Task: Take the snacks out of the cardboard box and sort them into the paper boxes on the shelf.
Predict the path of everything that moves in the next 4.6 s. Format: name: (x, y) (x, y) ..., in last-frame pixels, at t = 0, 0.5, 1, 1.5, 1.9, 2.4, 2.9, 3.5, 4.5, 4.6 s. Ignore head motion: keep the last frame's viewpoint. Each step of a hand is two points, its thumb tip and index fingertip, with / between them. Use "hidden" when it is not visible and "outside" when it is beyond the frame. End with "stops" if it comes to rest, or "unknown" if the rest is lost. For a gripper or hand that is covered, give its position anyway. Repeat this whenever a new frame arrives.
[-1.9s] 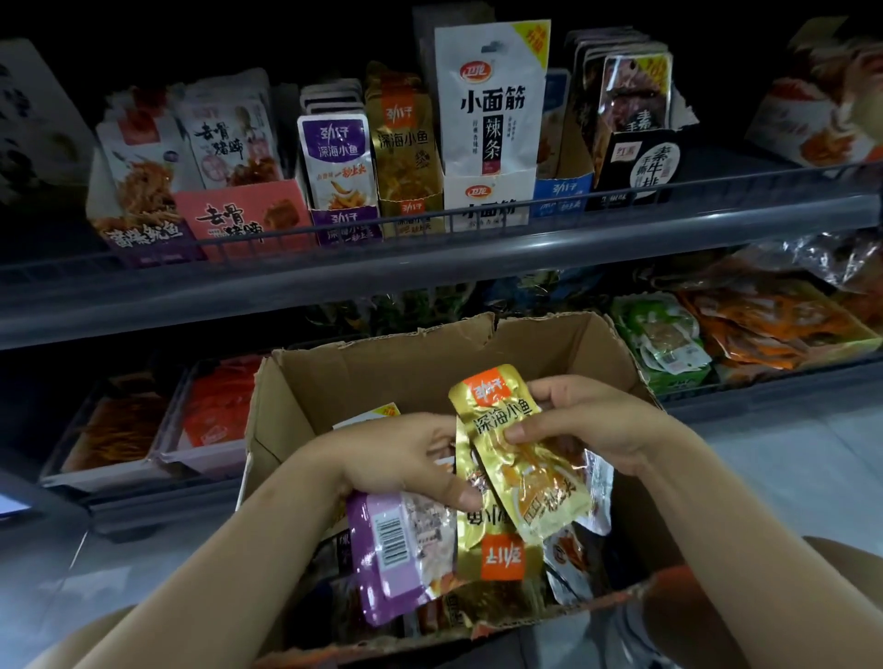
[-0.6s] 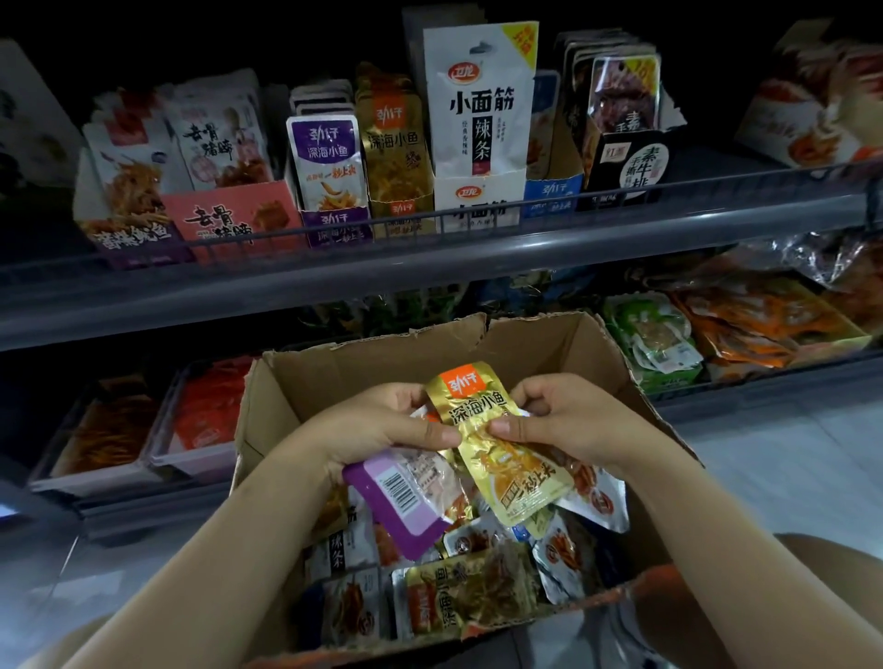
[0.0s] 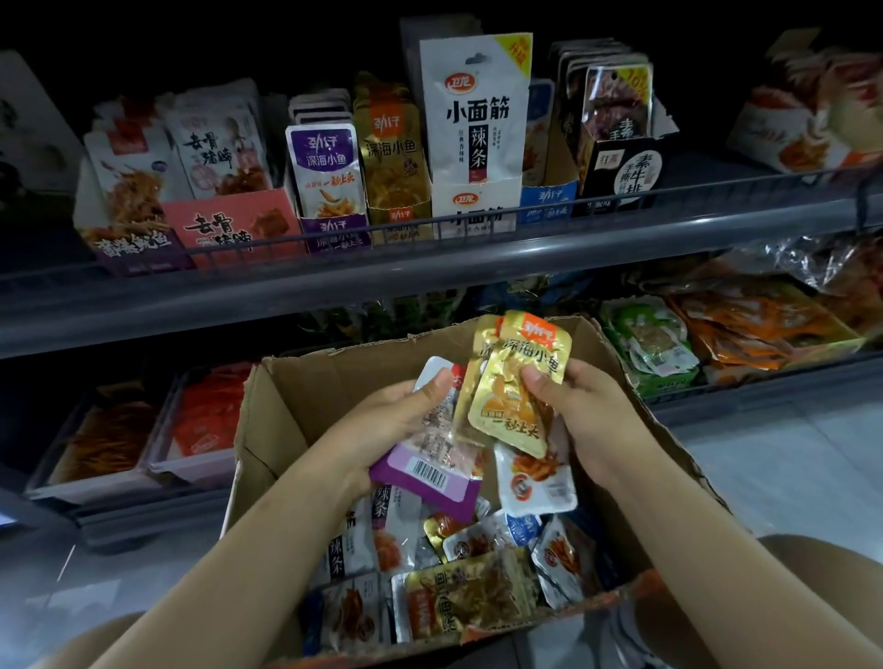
gold fish snack packet: (520, 383) (556, 344) (494, 395) (486, 378) (468, 371) (408, 292) (379, 121) (380, 155) (387, 150) (387, 150)
gold fish snack packet: (477, 372) (517, 369) (458, 371) hidden hidden hidden hidden hidden hidden hidden
blue and white fish snack packet: (535, 472) (474, 420) (436, 361) (439, 350) (424, 327) (353, 265) (314, 254) (300, 258) (340, 247) (356, 251)
purple and white squid snack packet: (435, 448) (422, 468) (410, 438) (414, 436) (388, 418) (352, 353) (320, 325) (311, 333) (318, 327) (325, 330)
left hand: (461, 382)/(462, 398) (456, 443)/(462, 410) (448, 398)/(445, 372) (453, 404)/(447, 376) (428, 388)/(430, 363) (374, 323)/(375, 300) (331, 285)/(332, 267) (320, 285)/(320, 270) (348, 280)/(342, 262) (359, 282)/(353, 264)
right hand: (521, 371)/(515, 371) (553, 342)/(565, 327) (490, 382)/(512, 353) (486, 363)/(514, 338) (473, 356)/(486, 307) (405, 277)/(407, 239) (378, 112)/(380, 30) (375, 161)/(366, 91) (347, 210)/(347, 175) (369, 222)/(370, 181)

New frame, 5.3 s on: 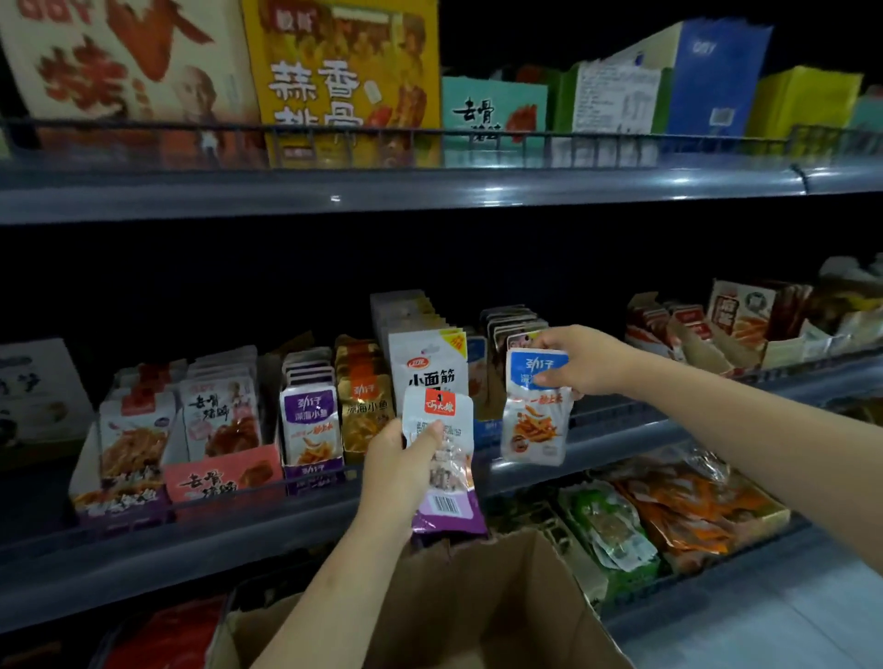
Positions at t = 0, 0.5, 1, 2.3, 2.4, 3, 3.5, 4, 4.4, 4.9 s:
blue and white fish snack packet: (537, 406) (484, 366) (472, 379) (472, 352) stops
purple and white squid snack packet: (441, 461) (445, 410) (443, 415) (432, 494) (416, 503) (313, 510) (199, 500) (136, 446) (135, 430) (134, 448)
left hand: (441, 420)/(439, 414) (444, 375)/(447, 369) (436, 375)/(430, 369) (436, 446)/(425, 425) (418, 461)/(407, 438) (361, 531)/(264, 450) (153, 500)/(216, 469) (115, 495)/(109, 475) (147, 529)/(110, 465) (177, 556)/(150, 483)
right hand: (528, 378)/(530, 370) (491, 325)/(482, 328) (471, 334)/(471, 330) (459, 407)/(449, 406) (449, 416)/(443, 416) (339, 447)/(331, 442) (191, 467)/(208, 428) (119, 397)/(137, 385) (124, 391)/(128, 382) (147, 413)/(136, 376)

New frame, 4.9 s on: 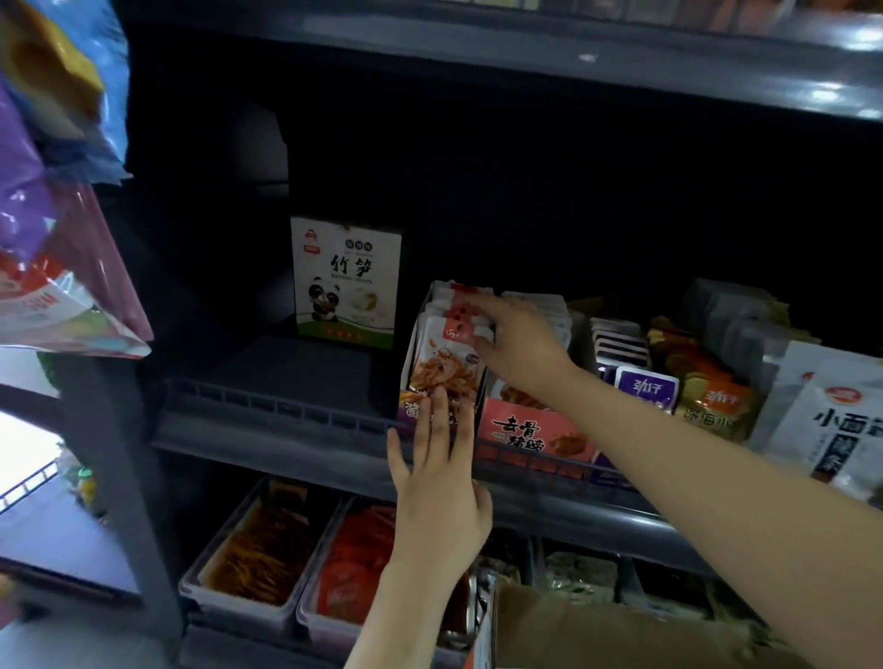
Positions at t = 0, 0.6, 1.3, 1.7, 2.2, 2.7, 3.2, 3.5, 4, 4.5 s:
left hand: (473, 496)/(461, 409) (652, 655)/(645, 563) outside outside outside outside outside outside outside outside
right hand: (472, 336)/(467, 295) outside outside outside outside outside outside outside outside outside

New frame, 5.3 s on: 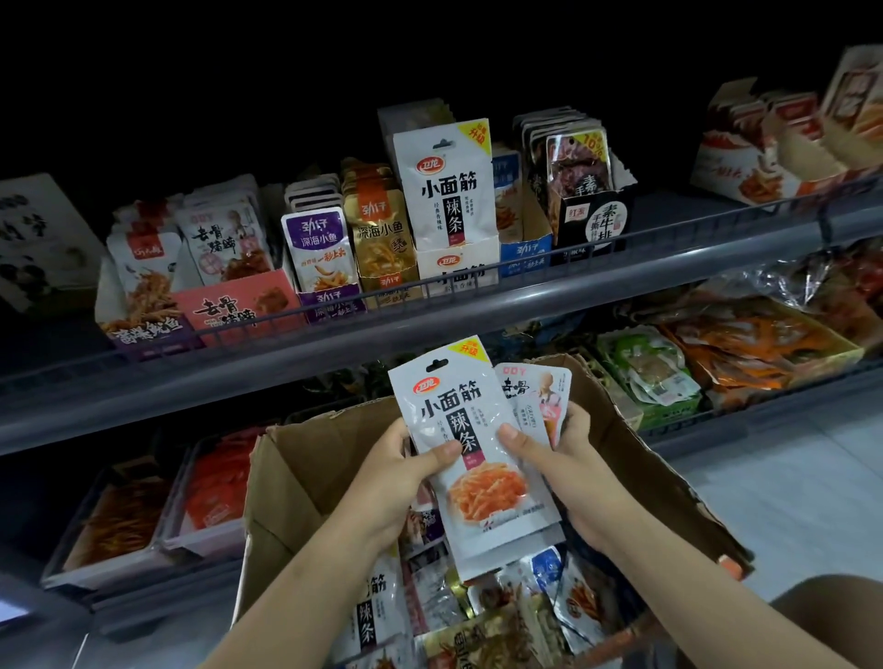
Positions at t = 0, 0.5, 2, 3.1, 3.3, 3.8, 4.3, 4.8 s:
white spicy gluten strip packet: (466, 444) (468, 438) (500, 416) (503, 423) (500, 422) (516, 421) (464, 395) (466, 242)
white spicy gluten strip packet: (494, 552) (494, 545) (450, 471) (449, 431) (445, 426) (475, 431) (420, 414) hidden
pink and white pork trotter packet: (535, 407) (531, 394) (423, 376) (394, 394) (386, 393) (413, 395) (390, 362) (339, 339)
pink and white pork trotter packet: hidden hidden (415, 449) (415, 451) (409, 445) (444, 452) (410, 397) (404, 366)
left hand: (464, 448)/(450, 424) (463, 442)/(452, 414) (439, 429)/(448, 425) (456, 443)/(442, 417) (450, 434)/(438, 411) (476, 419)/(471, 403) (458, 418)/(441, 388) (400, 357)/(384, 346)
right hand: (498, 438)/(533, 401) (499, 430)/(533, 350) (523, 401)/(518, 389) (527, 406)/(513, 381) (523, 406)/(516, 385) (547, 388)/(541, 372) (477, 399)/(478, 373) (478, 262)/(491, 229)

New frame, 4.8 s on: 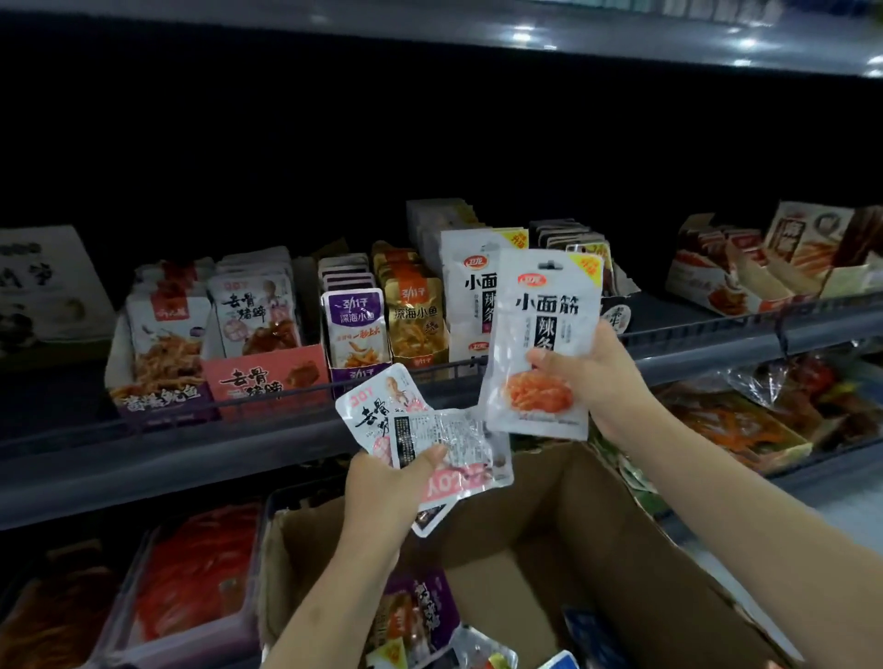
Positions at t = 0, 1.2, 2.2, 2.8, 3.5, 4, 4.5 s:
white spicy gluten strip packet: (544, 343) (461, 255) (495, 266) (484, 273) (485, 285) stops
pink and white pork trotter packet: (385, 421) (356, 408) (366, 413) (367, 414) (360, 415) (362, 420) (368, 437)
pink and white pork trotter packet: (450, 452) (429, 431) (441, 437) (440, 440) (435, 437) (443, 436) (465, 439)
left hand: (445, 442)/(431, 431) (418, 424)/(401, 413) (432, 430)/(410, 418) (435, 433)/(413, 422) (427, 431)/(406, 416) (429, 431)/(408, 421) (420, 427)/(419, 425)
right hand: (527, 355)/(535, 325) (478, 293)/(501, 240) (494, 311)/(501, 296) (483, 291)/(491, 284) (489, 310)/(495, 297) (508, 329)/(527, 315) (506, 412)/(493, 414)

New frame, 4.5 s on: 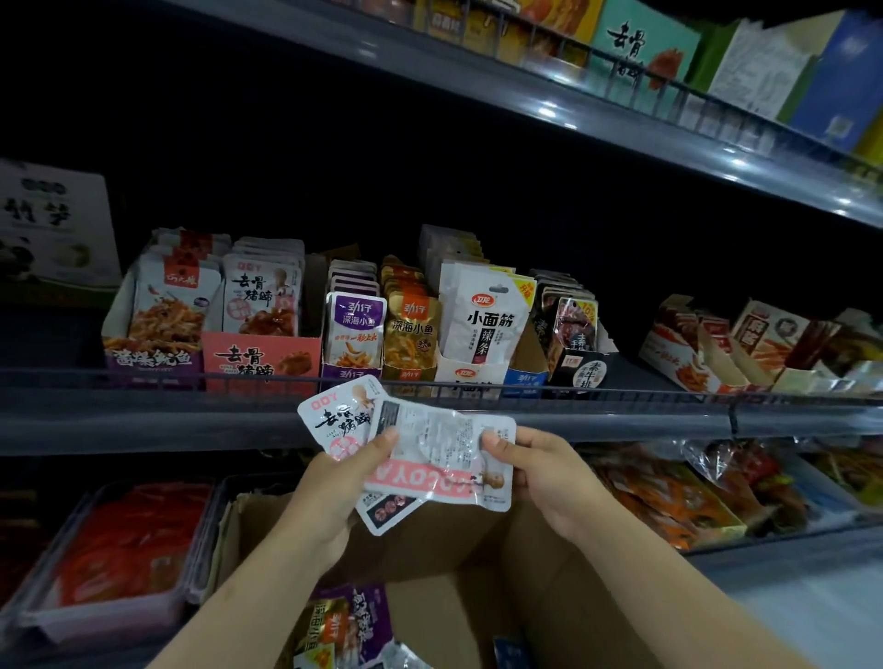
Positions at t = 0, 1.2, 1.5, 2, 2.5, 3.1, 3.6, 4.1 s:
pink and white pork trotter packet: (350, 435) (362, 472) (379, 472) (319, 423) (262, 308) (259, 300) hidden hidden
pink and white pork trotter packet: (441, 454) (430, 456) (385, 467) (320, 418) (255, 300) stops
left hand: (401, 434)/(399, 434) (391, 407)/(414, 426) (400, 487)/(401, 444) (333, 428)/(323, 409) (242, 358)/(205, 323) (262, 406)/(229, 330) (258, 396)/(227, 324) (373, 497)/(375, 439)
right hand: (482, 436)/(469, 437) (449, 385)/(474, 417) (386, 393)/(413, 394) (320, 381)/(328, 365) (269, 295)/(270, 262) (257, 301)/(260, 251) (269, 293)/(271, 235) (426, 512)/(418, 468)

